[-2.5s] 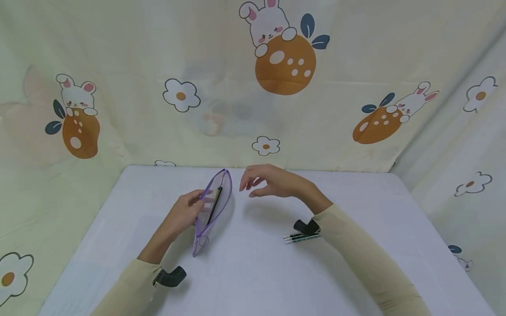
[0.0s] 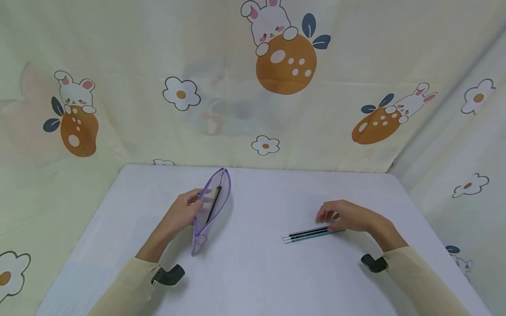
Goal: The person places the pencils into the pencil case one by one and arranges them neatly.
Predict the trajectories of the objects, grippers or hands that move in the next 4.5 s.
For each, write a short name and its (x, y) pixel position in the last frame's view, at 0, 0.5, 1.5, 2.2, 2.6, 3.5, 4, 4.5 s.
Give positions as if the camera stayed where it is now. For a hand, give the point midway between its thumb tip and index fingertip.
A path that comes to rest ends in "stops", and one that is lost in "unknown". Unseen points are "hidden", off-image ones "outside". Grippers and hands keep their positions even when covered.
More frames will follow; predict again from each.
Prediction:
black striped pencil: (313, 233) (313, 233) (311, 223) (309, 223) (304, 215) (278, 194) (263, 192) (246, 191)
right hand: (328, 223) (329, 223) (331, 218) (329, 214) (323, 207) (297, 190) (283, 185) (269, 181)

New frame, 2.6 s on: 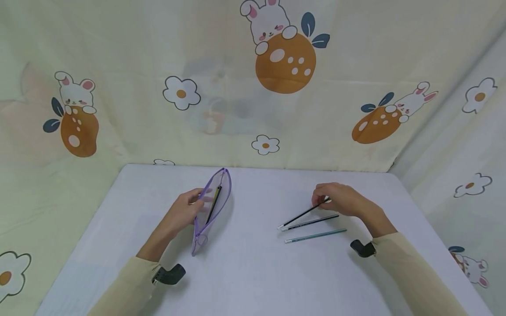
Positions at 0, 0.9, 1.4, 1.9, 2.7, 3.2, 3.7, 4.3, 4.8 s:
black striped pencil: (304, 213) (278, 194) (262, 192) (246, 190) (228, 195) (222, 199) (218, 203) (214, 204) (214, 206)
right hand: (324, 207) (298, 190) (283, 184) (269, 180) (252, 181) (243, 182) (234, 188) (228, 187) (236, 188)

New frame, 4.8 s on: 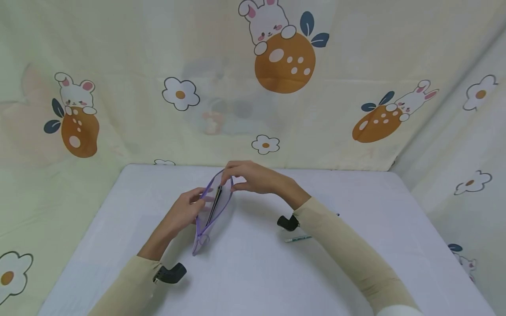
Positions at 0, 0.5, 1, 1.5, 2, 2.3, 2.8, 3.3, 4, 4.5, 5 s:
dark blue pencil: (300, 224) (300, 224) (300, 224) (300, 224) (300, 224) (300, 224) (309, 221) (308, 227) (308, 222) (301, 215) (293, 209)
right hand: (236, 188) (261, 194) (280, 199) (299, 202) (313, 206) (321, 212) (328, 219) (331, 218) (329, 213) (323, 209) (315, 203)

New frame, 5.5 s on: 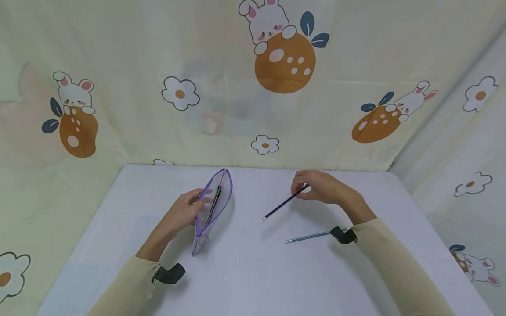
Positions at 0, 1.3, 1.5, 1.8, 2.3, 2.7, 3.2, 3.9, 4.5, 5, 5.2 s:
dark blue pencil: (284, 203) (244, 194) (239, 194) (232, 195) (226, 197) (220, 201) (219, 204) stops
right hand: (302, 197) (264, 185) (259, 184) (253, 183) (247, 182) (240, 186) (235, 189) (239, 188) (265, 195) (282, 204) (290, 208)

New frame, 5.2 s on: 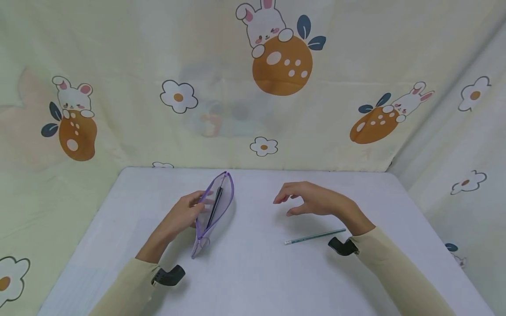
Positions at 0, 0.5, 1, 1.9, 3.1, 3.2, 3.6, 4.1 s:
teal pencil: (315, 237) (315, 237) (315, 237) (311, 235) (299, 218) (296, 216) (281, 207) (262, 196)
right hand: (289, 209) (314, 220) (328, 227) (335, 229) (318, 212) (316, 210) (302, 201) (283, 191)

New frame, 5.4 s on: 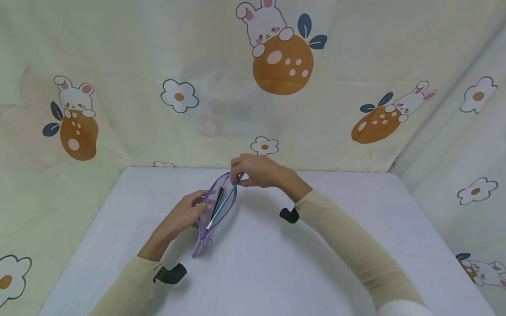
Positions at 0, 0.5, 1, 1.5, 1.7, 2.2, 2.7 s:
teal pencil: (225, 202) (219, 205) (216, 207) (215, 211) (215, 211) (218, 213) hidden
right hand: (246, 186) (238, 191) (234, 193) (235, 186) (234, 187) (247, 183) unknown

